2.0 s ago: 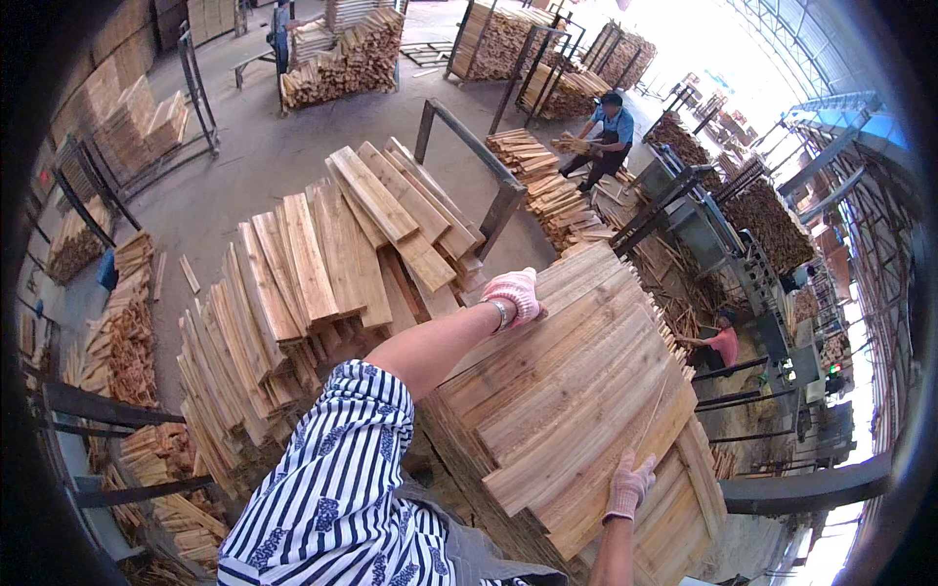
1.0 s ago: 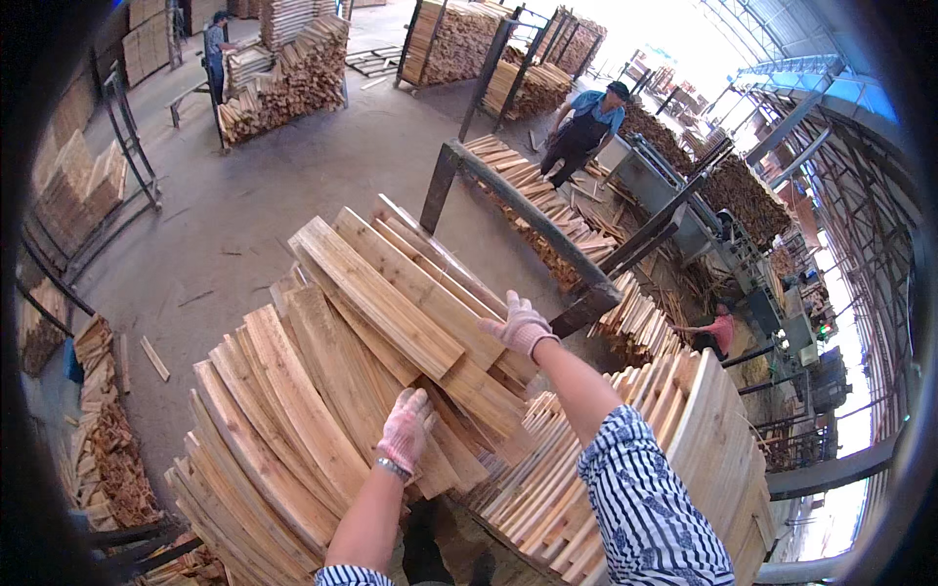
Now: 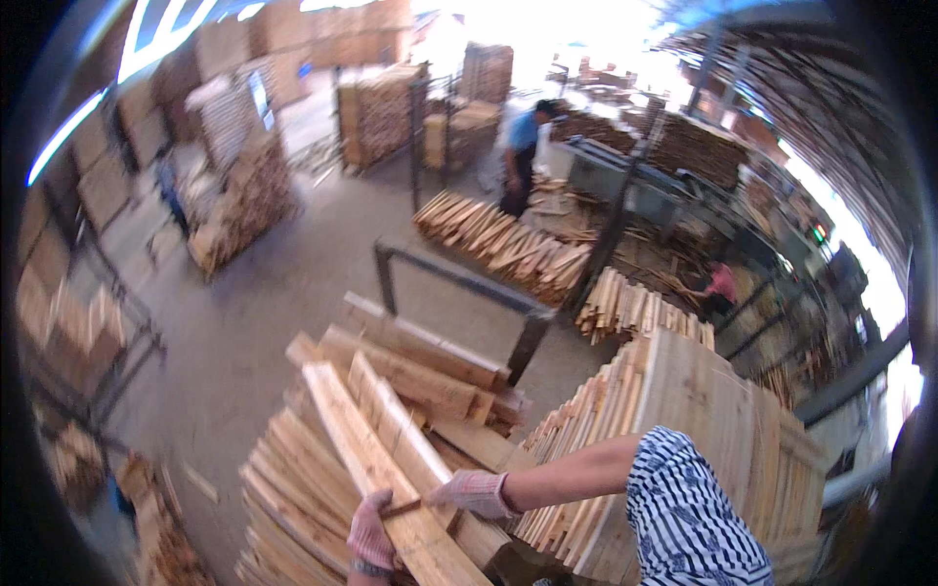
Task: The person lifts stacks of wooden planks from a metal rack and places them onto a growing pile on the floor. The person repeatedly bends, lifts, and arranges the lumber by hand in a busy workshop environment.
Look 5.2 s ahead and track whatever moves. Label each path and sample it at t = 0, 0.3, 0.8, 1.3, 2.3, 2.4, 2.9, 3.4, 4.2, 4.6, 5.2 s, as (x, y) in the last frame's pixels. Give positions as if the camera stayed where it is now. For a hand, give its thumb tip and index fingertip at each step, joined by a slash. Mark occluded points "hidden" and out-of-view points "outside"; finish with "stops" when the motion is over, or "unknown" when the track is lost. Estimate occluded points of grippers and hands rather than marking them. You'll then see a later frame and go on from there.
bundle of wooden planks: (393, 461) (372, 391) (552, 247) (760, 418) (786, 503) (784, 503) (785, 501) (775, 507) (805, 502) (766, 513) (774, 498)
left hand: (383, 491)/(394, 482) (362, 460)/(372, 440) (539, 397)/(529, 354) (739, 440)/(733, 408) (696, 476)/(703, 444) (681, 472)/(684, 443) (688, 476)/(691, 452) (684, 474)/(688, 449) (683, 473)/(690, 449) (701, 486)/(700, 465) (681, 568)/(686, 544)
right hand: (426, 504)/(438, 503) (422, 467)/(441, 446) (580, 397)/(616, 350) (754, 453)/(779, 420) (774, 509)/(798, 487) (772, 508)/(796, 487) (768, 506)/(785, 488) (770, 505)/(784, 496) (790, 518)/(802, 503) (776, 511)/(789, 500) (674, 488)/(675, 462)

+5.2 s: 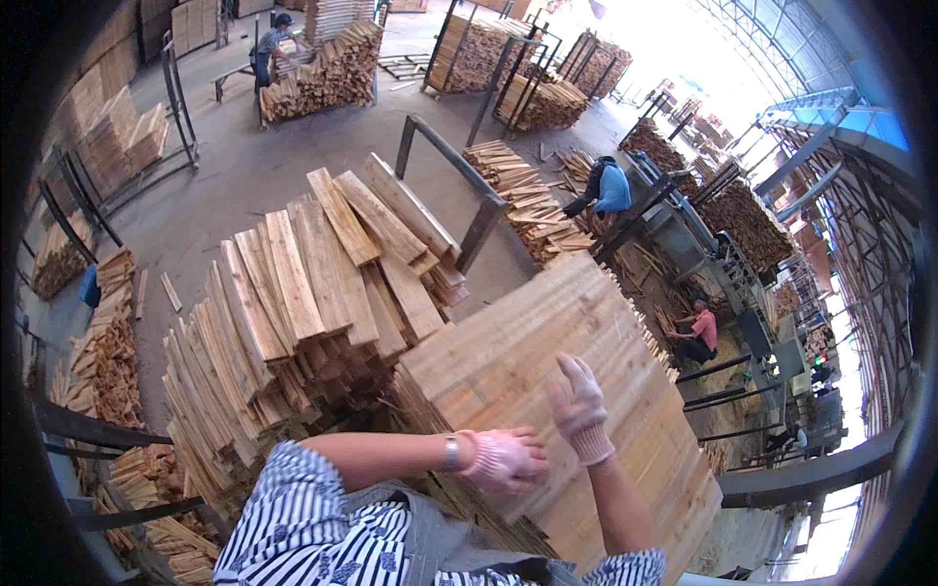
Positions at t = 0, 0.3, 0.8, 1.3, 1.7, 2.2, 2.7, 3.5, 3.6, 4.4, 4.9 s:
pale wooden plank: (343, 215) (343, 215) (343, 215) (343, 215) (348, 232) (350, 224) (343, 229) (331, 245) (329, 252) (313, 242) (452, 121)
knotty wooden plank: (413, 208) (413, 208) (399, 204) (383, 211) (371, 231) (379, 235) (372, 242) (355, 261) (356, 263) (352, 240) (559, 121)
left hand: (524, 489)/(541, 467) (338, 296)/(357, 295) (314, 385)/(320, 382) (334, 282)/(341, 280) (350, 296)/(354, 294) (356, 278)/(364, 287) (351, 275)/(356, 279) (311, 244)/(325, 251) (316, 249)/(326, 261) (301, 255)/(317, 266) (450, 256)/(450, 210)
right hand: (552, 384)/(563, 357) (425, 263)/(437, 259) (430, 250)/(450, 231) (412, 251)/(428, 241) (370, 289)/(401, 276) (361, 279)/(391, 276) (351, 264)/(390, 266) (351, 231)/(361, 238) (348, 244)/(349, 261) (332, 259)/(351, 260) (516, 273)/(596, 223)

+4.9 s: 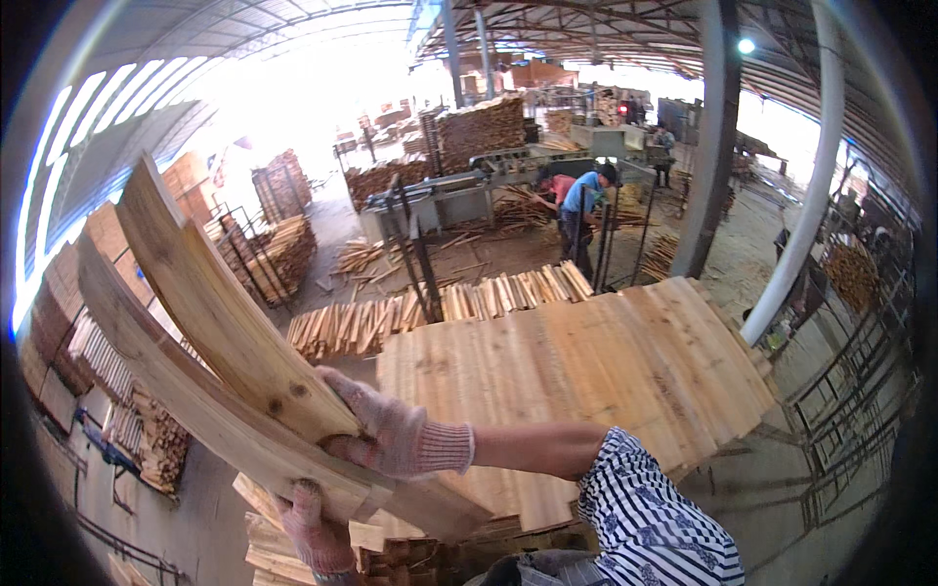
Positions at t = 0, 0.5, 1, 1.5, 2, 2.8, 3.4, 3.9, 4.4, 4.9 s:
pale wooden plank: (220, 410) (438, 361) (576, 375) (517, 421) (511, 424) (529, 427) (498, 441) (487, 437) (457, 348) (471, 340)
brown wooden plank: (278, 447) (482, 406) (585, 389) (502, 437) (501, 439) (503, 454) (504, 468) (518, 459) stops
knotty wooden plank: (249, 337) (456, 282) (605, 313) (644, 376) (654, 367) (648, 380) (652, 387) (655, 400) (666, 407) (634, 329)
reddish wooden plank: hidden hidden (618, 368) (640, 394) (641, 397) (656, 398) (671, 405) (666, 408) (661, 411) (656, 414)
left hand: (294, 489)/(278, 456) (493, 437)/(466, 397) (545, 351)/(544, 340) (493, 388)/(503, 388) (485, 394)/(486, 397) (496, 393)/(497, 398) (466, 472)/(479, 472) (507, 472)/(499, 423) (486, 365)/(471, 328) (474, 369)/(463, 327)
right hand: (333, 448)/(323, 367) (522, 406)/(538, 319) (620, 297)/(621, 266) (640, 344)/(648, 320) (658, 369)/(663, 333) (684, 346)/(696, 316) (683, 416)/(665, 371) (688, 429)/(672, 386) (693, 436)/(679, 394) (665, 337)/(636, 311)

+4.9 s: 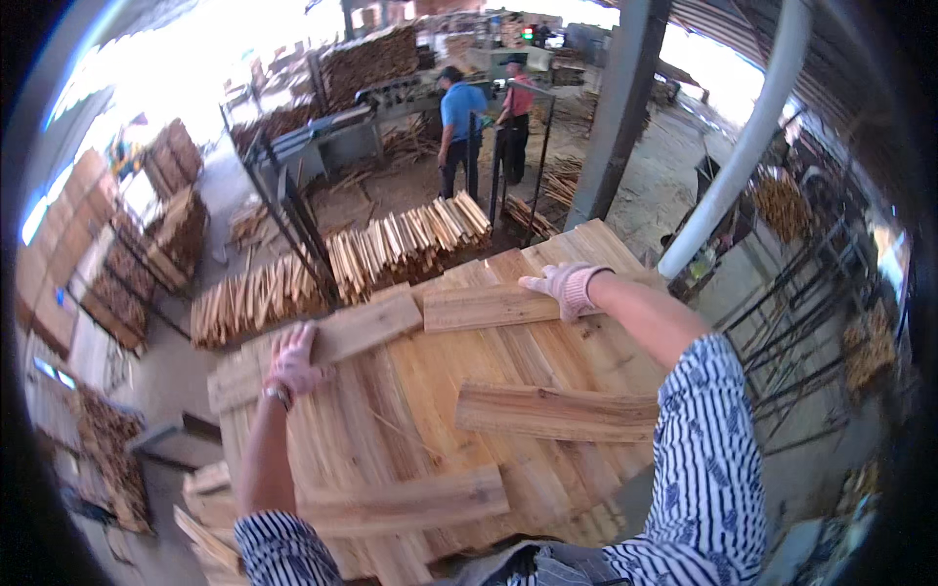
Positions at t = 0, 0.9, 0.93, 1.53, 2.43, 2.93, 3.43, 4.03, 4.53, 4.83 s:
brown wooden plank: (374, 505) (374, 505) (374, 505) (379, 489) (261, 572) outside (408, 572) outside (380, 544) (392, 545)
knotty wooden plank: (528, 303) (533, 271) stops
reddish wooden plank: (564, 415) (582, 414) (587, 412) (656, 470) (621, 450) (650, 456) (743, 416) (587, 403) (556, 403) (602, 416)
left hand: (331, 376)/(310, 324) (307, 367)/(284, 323) (312, 365)/(288, 320) (362, 517)/(345, 455) (183, 551)/(196, 517) outside (350, 558)/(374, 540) outside/(286, 567) (444, 565)/(398, 507) (441, 570)/(395, 512)
right hand: (572, 314)/(529, 279) (561, 450)/(553, 390) (568, 448)/(564, 390) (699, 449)/(694, 445) (669, 425)/(660, 420) (687, 432)/(675, 425) (781, 393)/(783, 374) (596, 419)/(583, 373) (597, 423)/(581, 379) (636, 431)/(612, 389)

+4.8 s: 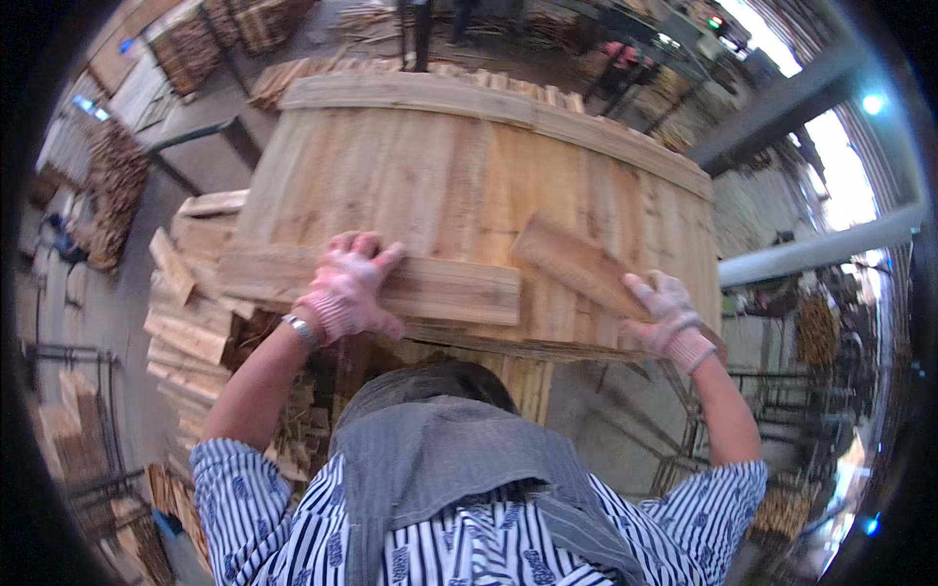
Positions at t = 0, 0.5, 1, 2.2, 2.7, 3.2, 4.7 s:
brown wooden plank: (369, 283) (368, 291) (341, 276) (388, 276) stops
reddish wooden plank: (616, 286) (622, 311) (581, 329) stops
bundle of yellowish wooden planks: hidden hidden (150, 327) (129, 290) (151, 307) (147, 302) (124, 339)
bundle of pale wooden planks: hidden hidden (211, 270) (211, 270) (214, 279) (214, 284) (216, 332)
left hand: (397, 332)/(396, 250) (396, 338)/(399, 255) (418, 321)/(394, 245) (223, 353)/(234, 351) (220, 346)/(236, 355) (230, 331)/(235, 350) (212, 405)/(221, 402)
right hand: (626, 331)/(631, 279) (649, 347)/(633, 305) (449, 391)/(439, 376) (202, 325)/(204, 292) (250, 276)/(272, 255) (248, 304)/(273, 287) (247, 382)/(249, 369)

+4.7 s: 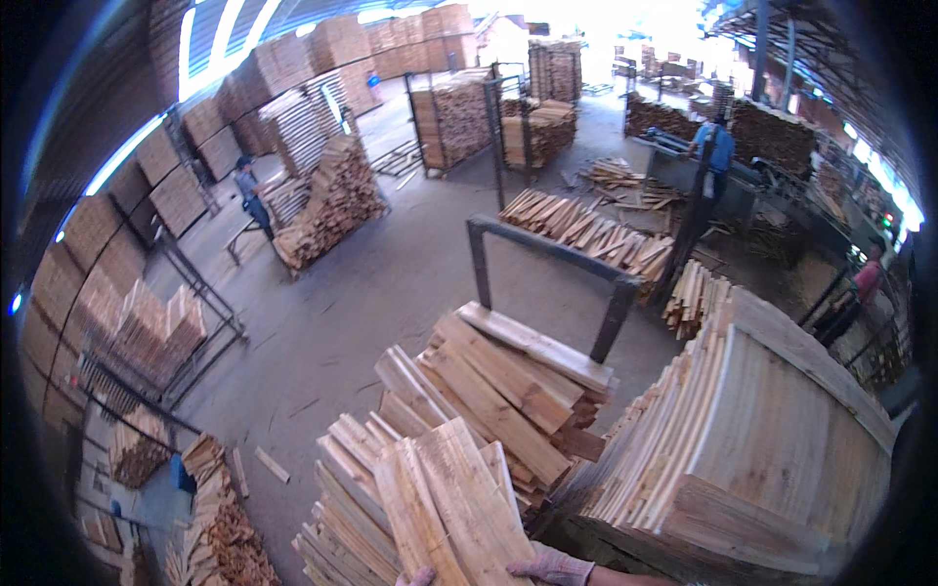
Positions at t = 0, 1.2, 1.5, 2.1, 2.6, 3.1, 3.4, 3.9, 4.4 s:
bundle of yellowish wooden planks: (418, 513) hidden (863, 490) (855, 493) (824, 464) (814, 460) (803, 452) (797, 441) (793, 447)
bundle of pale wooden planks: (476, 498) (862, 492) (851, 496) (859, 499) stops
left hand: (432, 572)/(430, 562) (822, 477)/(808, 473) (769, 449)/(725, 414) (786, 425)/(769, 367) (725, 411)/(703, 344) (717, 385)/(690, 344) (700, 356)/(667, 318) (691, 367)/(661, 328) (695, 364)/(676, 331)

